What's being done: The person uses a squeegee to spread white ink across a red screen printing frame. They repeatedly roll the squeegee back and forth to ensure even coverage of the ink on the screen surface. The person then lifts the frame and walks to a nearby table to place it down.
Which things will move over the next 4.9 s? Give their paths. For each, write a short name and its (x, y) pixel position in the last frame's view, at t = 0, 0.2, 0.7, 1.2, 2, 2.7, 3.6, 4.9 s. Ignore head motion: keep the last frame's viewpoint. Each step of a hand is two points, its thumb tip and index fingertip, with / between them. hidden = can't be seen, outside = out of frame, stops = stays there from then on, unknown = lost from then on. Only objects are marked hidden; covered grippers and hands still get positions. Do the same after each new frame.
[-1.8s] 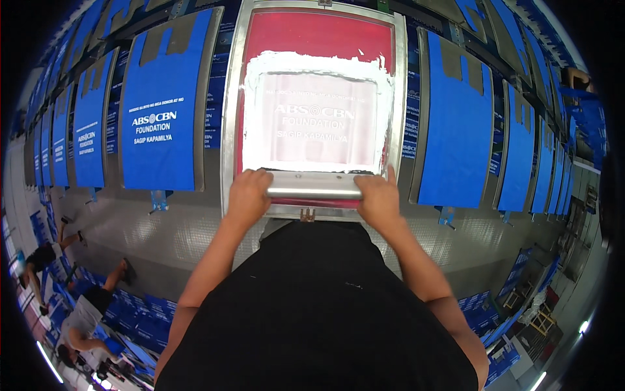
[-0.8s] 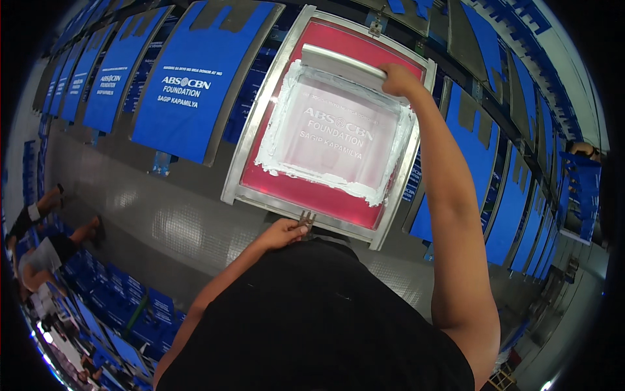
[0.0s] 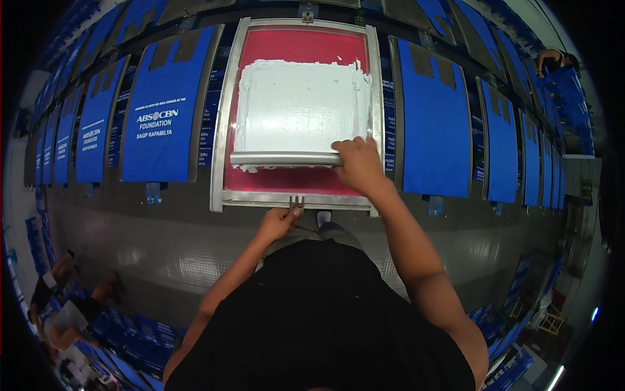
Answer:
metal squeegee: (291, 157) (301, 145) (299, 129) (313, 132) (309, 129) (308, 155) (307, 172) (305, 168)
red screen printing frame: (303, 113) (303, 114) (298, 112) (304, 108) (303, 127) (305, 111) stops
left hand: (298, 210)/(295, 222) (291, 207)/(284, 216) (213, 153)/(207, 147) (228, 146)/(225, 140) (230, 145)/(223, 140) (263, 152)/(261, 145) (262, 184)/(265, 170) (262, 154)/(265, 145)
right hand: (342, 168)/(339, 151) (357, 156)/(357, 142) (355, 132)/(357, 127) (364, 138)/(366, 130) (359, 135)/(361, 127) (361, 163)/(353, 153) (355, 181)/(350, 170) (358, 156)/(348, 145)

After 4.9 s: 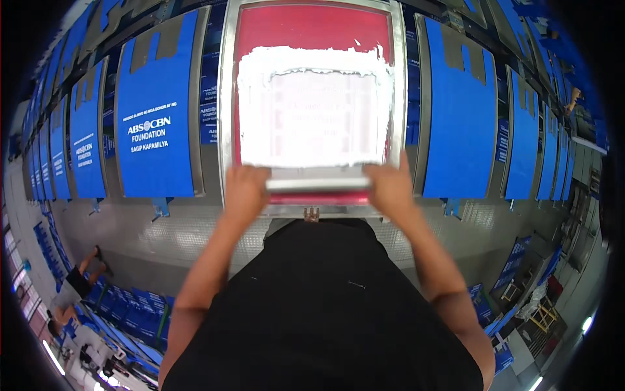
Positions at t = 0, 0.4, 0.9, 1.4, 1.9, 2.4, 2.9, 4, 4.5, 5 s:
metal squeegee: (317, 180) (313, 88) (314, 67) (315, 110) (307, 28) (298, 36) (314, 190) (330, 134) (327, 128) (328, 129)
red screen printing frame: (314, 107) (314, 107) (314, 107) (314, 107) (314, 107) (314, 106) (318, 106) (320, 105) (322, 102) (323, 117)
left hand: (265, 165)/(267, 154) (268, 102)/(258, 91) (271, 84)/(262, 71) (267, 115)/(264, 106) (277, 164)/(268, 160) (319, 228)/(318, 239) (319, 218)/(317, 229) (241, 160)/(231, 152) (238, 148)/(227, 141) (239, 146)/(230, 141)
right hand: (380, 164)/(368, 148) (376, 109)/(366, 93) (373, 88)/(364, 73) (371, 123)/(363, 108) (378, 44)/(367, 28) (352, 45)/(337, 29) (351, 196)/(342, 178) (381, 142)/(382, 132) (385, 140)/(389, 128) (382, 141)/(384, 128)

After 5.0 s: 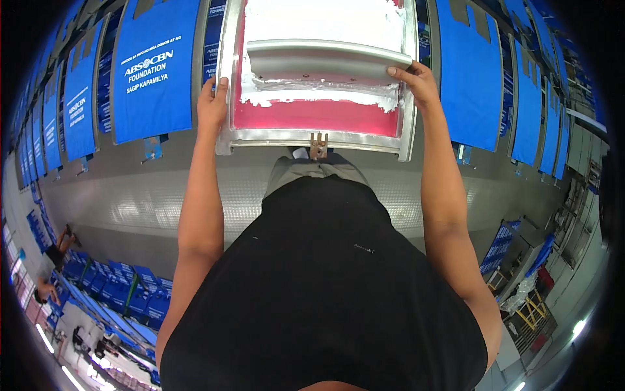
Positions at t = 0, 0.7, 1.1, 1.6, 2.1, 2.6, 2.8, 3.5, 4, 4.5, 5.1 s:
metal squeegee: (327, 60) (331, 81) (330, 63) (327, 89) (326, 100) (325, 101) (324, 60) (325, 8) (324, 61) outside outside
red screen printing frame: (322, 53) (321, 41) stops
left hand: (225, 79)/(217, 79) (234, 86)/(217, 76) (270, 61)/(268, 51) (268, 100)/(271, 83) (271, 108)/(276, 90) (268, 104)/(273, 86) (269, 66)/(272, 50) (279, 16)/(273, 8) (271, 66)/(274, 53) (272, 32)/(258, 29) (327, 154)/(326, 171)
right hand: (389, 71)/(391, 62) (394, 88)/(393, 75) (392, 76)/(382, 64) (390, 97)/(379, 83) (383, 106)/(372, 90) (387, 106)/(374, 91) (379, 70)/(370, 58) (379, 25)/(369, 14) (382, 73)/(370, 58) outside outside

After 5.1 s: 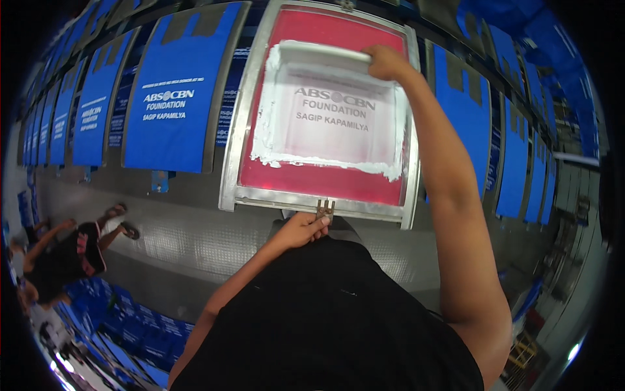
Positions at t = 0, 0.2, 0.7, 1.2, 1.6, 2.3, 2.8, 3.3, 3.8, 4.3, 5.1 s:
metal squeegee: (329, 59) (317, 149) (342, 96) (330, 54) (341, 50) (339, 42) (345, 40) (346, 53) (333, 86) (329, 174) (325, 176)
left hand: (327, 218)/(324, 233) (326, 215)/(324, 231) (319, 217)/(311, 226) (345, 187)/(331, 184) (282, 237)/(274, 237) (293, 260)/(288, 262) (254, 255)/(250, 256) (256, 220)/(247, 215) (283, 88)/(289, 78) (277, 184)/(278, 171) (272, 174)/(278, 158)
right hand: (374, 70)/(359, 57) (365, 161)/(351, 144) (378, 108)/(367, 94) (367, 62)/(368, 49) (372, 57)/(375, 47) (368, 51)/(370, 40) (371, 51)/(372, 42) (378, 60)/(373, 47) (382, 105)/(376, 94) (384, 190)/(377, 177) (384, 181)/(372, 165)

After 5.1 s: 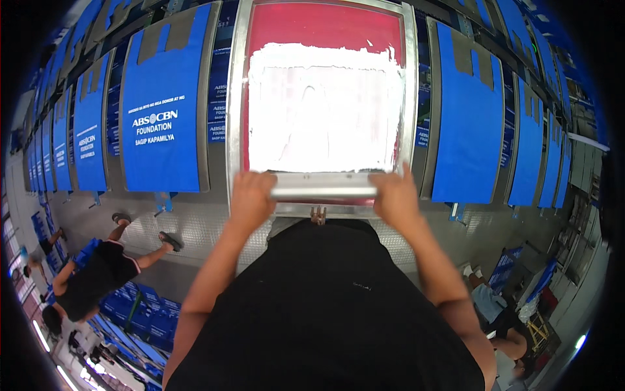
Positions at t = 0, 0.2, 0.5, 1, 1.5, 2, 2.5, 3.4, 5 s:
metal squeegee: (323, 186) (324, 129) (322, 116) (326, 60) (328, 101) (325, 34) (313, 37) (328, 147) (344, 123)
red screen printing frame: (324, 108) (324, 108) (324, 108) (324, 108) (324, 108) (324, 108) (324, 103) (321, 107) (339, 119)
left hand: (270, 186)/(273, 171) (272, 135)/(274, 122) (269, 124)/(265, 110) (283, 77)/(273, 62) (278, 107)/(277, 94) (286, 171)/(279, 169) (327, 227)/(327, 238) (319, 214)/(309, 220) (262, 140)/(256, 135)
right hand: (385, 187)/(372, 170) (382, 137)/(373, 124) (388, 130)/(376, 115) (387, 82)/(377, 68) (384, 118)/(376, 103) (390, 52)/(382, 35) (368, 48)/(352, 31) (387, 162)/(391, 148) (390, 135)/(397, 125)

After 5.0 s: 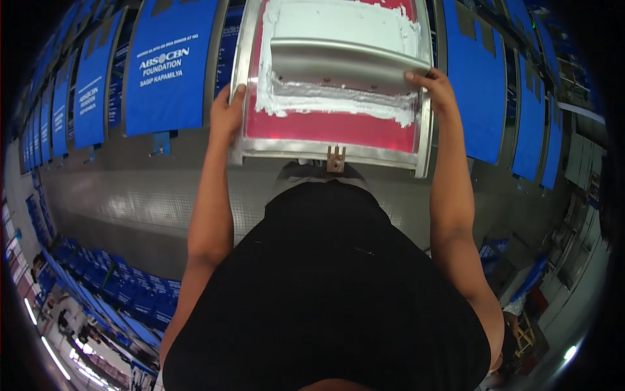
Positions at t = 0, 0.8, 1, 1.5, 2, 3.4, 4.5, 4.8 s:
metal squeegee: (347, 65) (341, 103) (342, 106) (342, 47) (344, 117) (343, 105) (343, 105) (343, 28)
red screen printing frame: (338, 65) (338, 51) stops
left hand: (243, 85)/(235, 85) (282, 99)/(268, 70) (287, 104)/(292, 88) (291, 58)/(298, 39) (290, 130)/(292, 115) (288, 103)/(296, 86) (286, 101)/(291, 87) (298, 32)/(295, 20)
right hand: (406, 76)/(409, 68) (411, 117)/(406, 101) (402, 124)/(393, 108) (394, 63)/(386, 52) (399, 133)/(392, 119) (397, 114)/(388, 99) (403, 114)/(391, 97) (396, 47)/(387, 37)

